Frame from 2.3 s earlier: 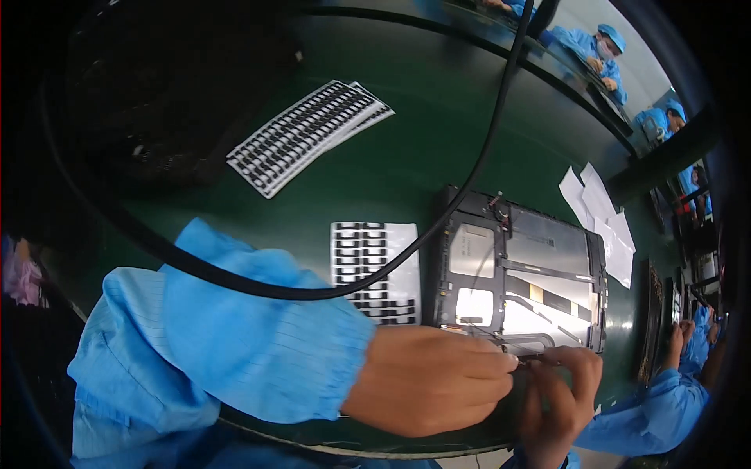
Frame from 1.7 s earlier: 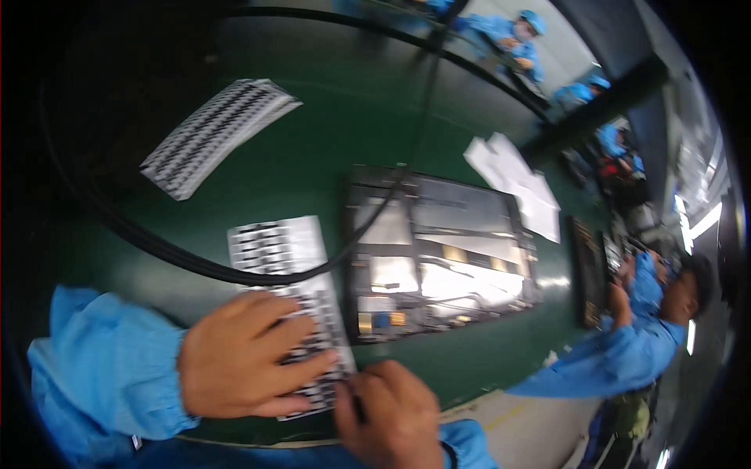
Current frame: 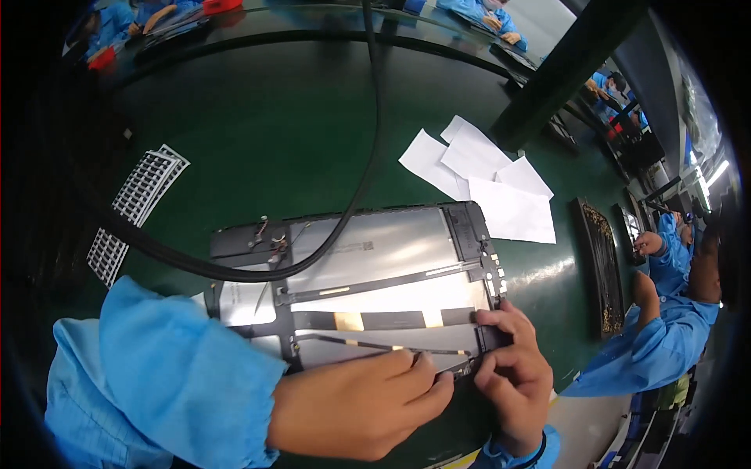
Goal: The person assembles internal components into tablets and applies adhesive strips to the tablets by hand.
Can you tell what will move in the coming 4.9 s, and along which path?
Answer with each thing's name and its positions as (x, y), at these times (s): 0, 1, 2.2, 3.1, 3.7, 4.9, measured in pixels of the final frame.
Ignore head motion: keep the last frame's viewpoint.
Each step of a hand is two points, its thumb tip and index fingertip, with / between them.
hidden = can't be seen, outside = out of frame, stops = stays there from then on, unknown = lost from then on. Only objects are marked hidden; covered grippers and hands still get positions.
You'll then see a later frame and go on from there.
open tablet assembly: (361, 293) (363, 288) (368, 292) (336, 164) hidden (67, 104)
left hand: (398, 419)/(428, 396) (430, 433)/(466, 394) (383, 422)/(422, 397) (179, 223)/(139, 108) unknown
right hand: (482, 378)/(485, 375) (489, 377)/(492, 372) (487, 371)/(496, 355) (553, 192)/(544, 156) unknown

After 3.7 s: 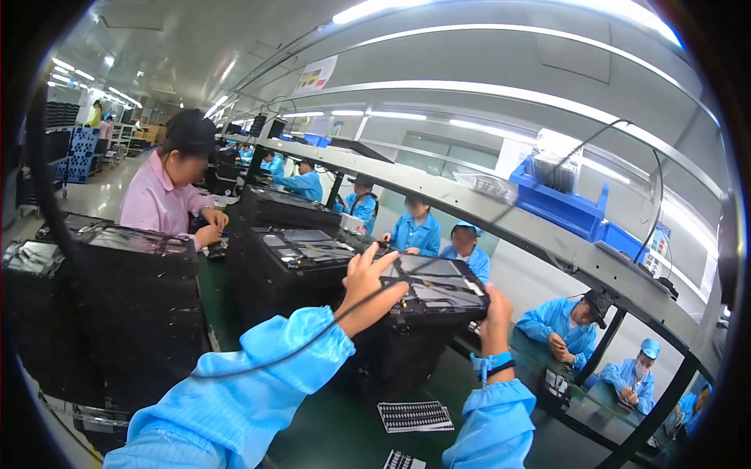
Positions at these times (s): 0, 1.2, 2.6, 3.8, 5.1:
open tablet assembly: (437, 285) (410, 306) (431, 282) (410, 263) (410, 263)
stack of black tablet assemblies: (405, 340) (394, 352) (420, 323) (393, 298) (393, 298)
partly used sheet of black adhesive strips: (405, 462) (405, 462) (405, 462) outside outside
bunch of adhesive strip sheets: (415, 416) (415, 416) (415, 416) (422, 461) (429, 458)
left hand: (404, 292)/(398, 256) (352, 356)/(343, 346) (400, 279)/(388, 261) outside/(421, 457) (458, 425)/(450, 372)
right hand: (489, 285)/(485, 287) (449, 361)/(441, 366) (470, 317)/(484, 315) outside (602, 400)/(609, 388)

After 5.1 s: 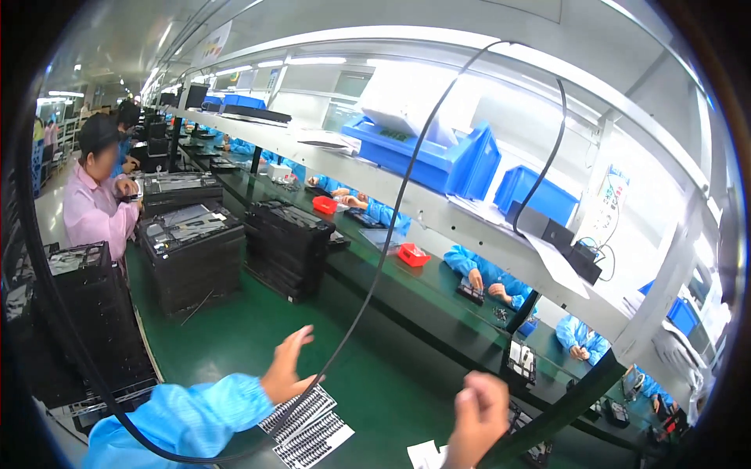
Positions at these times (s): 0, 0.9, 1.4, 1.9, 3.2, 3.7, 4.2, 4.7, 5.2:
long black cable: (373, 287) (373, 287) (398, 242) (431, 124) (496, 49) (310, 15) (223, 9) (581, 94) (402, 42)
bunch of printed paper forms: (499, 220) (499, 220) (499, 220) (499, 220) (486, 206) (517, 230) stops
left hand: (318, 383)/(302, 331) (244, 419)/(236, 378) (264, 389)/(286, 351) (232, 193)/(266, 185) (505, 50)/(504, 53) outside (573, 5)/(559, 4) (578, 149)/(551, 115) (493, 262)/(506, 232)
right hand: (462, 391)/(473, 378) (530, 235)/(525, 202) (583, 199)/(591, 219) (616, 235)/(612, 246) (523, 215)/(508, 199) (628, 232)/(632, 224) (630, 269)/(627, 262) (622, 297)/(624, 297) (603, 287)/(602, 287)

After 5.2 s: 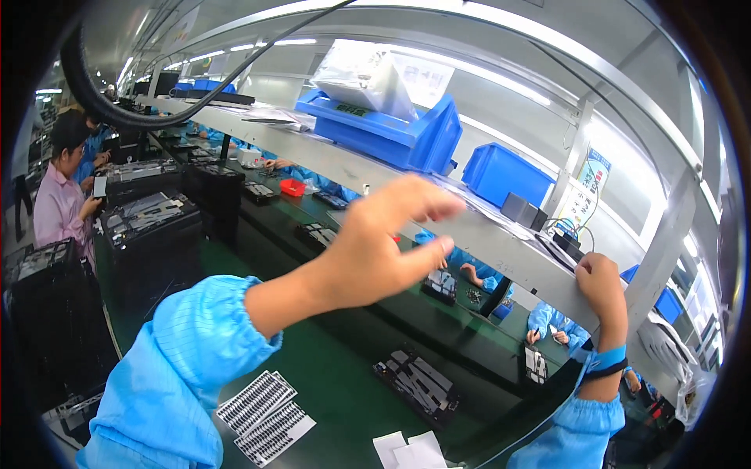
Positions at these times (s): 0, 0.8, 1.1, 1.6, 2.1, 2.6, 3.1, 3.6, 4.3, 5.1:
long black cable: (340, 6) (364, 34) stops
bunch of printed paper forms: (487, 212) (504, 221) (495, 218) (495, 201) (511, 215) (484, 213) (488, 210) (494, 213) (490, 209) hidden
left hand: (441, 243)/(457, 206) (462, 241)/(465, 214) (450, 227)/(468, 208) (448, 226)/(471, 209) (462, 214)/(465, 210) (463, 212)/(466, 211) (453, 228)/(457, 202) (463, 235)/(462, 208) (461, 239)/(461, 199) (361, 341)/(392, 284)
right hand: (586, 274)/(584, 274) (555, 244)/(554, 242) (551, 238)/(552, 236) (520, 194)/(518, 195) (540, 218)/(529, 215) (569, 222)/(561, 213) (519, 222)/(523, 236) (530, 247)/(529, 245) (542, 229)/(546, 239) (518, 353)/(527, 329)

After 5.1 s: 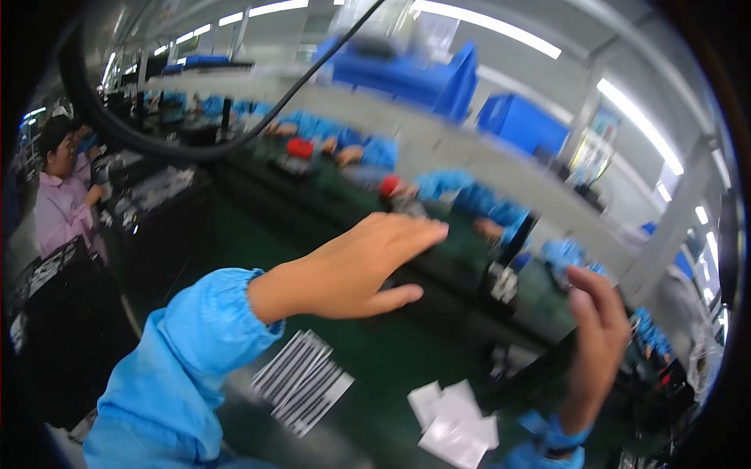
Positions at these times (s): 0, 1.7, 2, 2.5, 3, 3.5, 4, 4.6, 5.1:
open tablet assembly: hidden (359, 272) (405, 322) (413, 447) (407, 466) (354, 451) (356, 451) (362, 453) (362, 453)
partly used sheet of black adhesive strips: (315, 399) (315, 399) (315, 399) (315, 399) (315, 399) (315, 399) (315, 399) (272, 402) (273, 410)
bunch of adhesive strip sheets: (289, 368) (289, 368) (289, 368) (238, 376) (242, 385) (244, 393) stops
left hand: (400, 292)/(431, 230) (320, 256)/(317, 238) (282, 329)/(295, 295) (259, 391)/(285, 369) (270, 423)/(310, 398) (290, 423)/(346, 394) (264, 422)/(296, 409) (259, 427)/(279, 414) (262, 422)/(281, 409)
right hand: (560, 295)/(564, 272) (383, 288)/(386, 294) (440, 364)/(443, 354) outside outside outside/(330, 458) outside/(328, 456) (292, 419)/(296, 418) (284, 415)/(294, 413)

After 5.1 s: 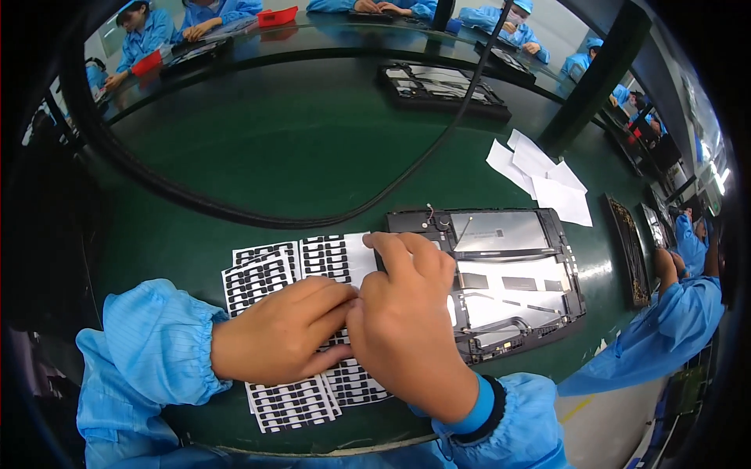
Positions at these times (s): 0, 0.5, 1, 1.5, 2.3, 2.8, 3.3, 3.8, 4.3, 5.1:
open tablet assembly: (490, 281) (471, 281) (470, 282) (471, 282) (475, 280) (475, 280) (499, 271) stops
partly used sheet of black adhesive strips: (346, 319) (337, 297) (337, 297) (337, 297) (337, 297) (334, 314) (360, 284) hidden hidden hidden
left hand: (345, 354)/(354, 308) (447, 389)/(464, 368) (457, 392)/(468, 369) (459, 394)/(478, 368) (365, 349)/(390, 314) (341, 333)/(357, 296) (472, 382)/(500, 364) (522, 363)/(539, 336) (547, 357)/(565, 323) (543, 353)/(564, 324)
right hand: (370, 311)/(379, 293) (512, 356)/(513, 353) (508, 360)/(512, 358) (517, 361)/(527, 353) (478, 370)/(483, 361) (374, 308)/(378, 308) (589, 344)/(586, 340) (566, 336)/(563, 336) (559, 341)/(560, 335) (555, 347)/(564, 332)

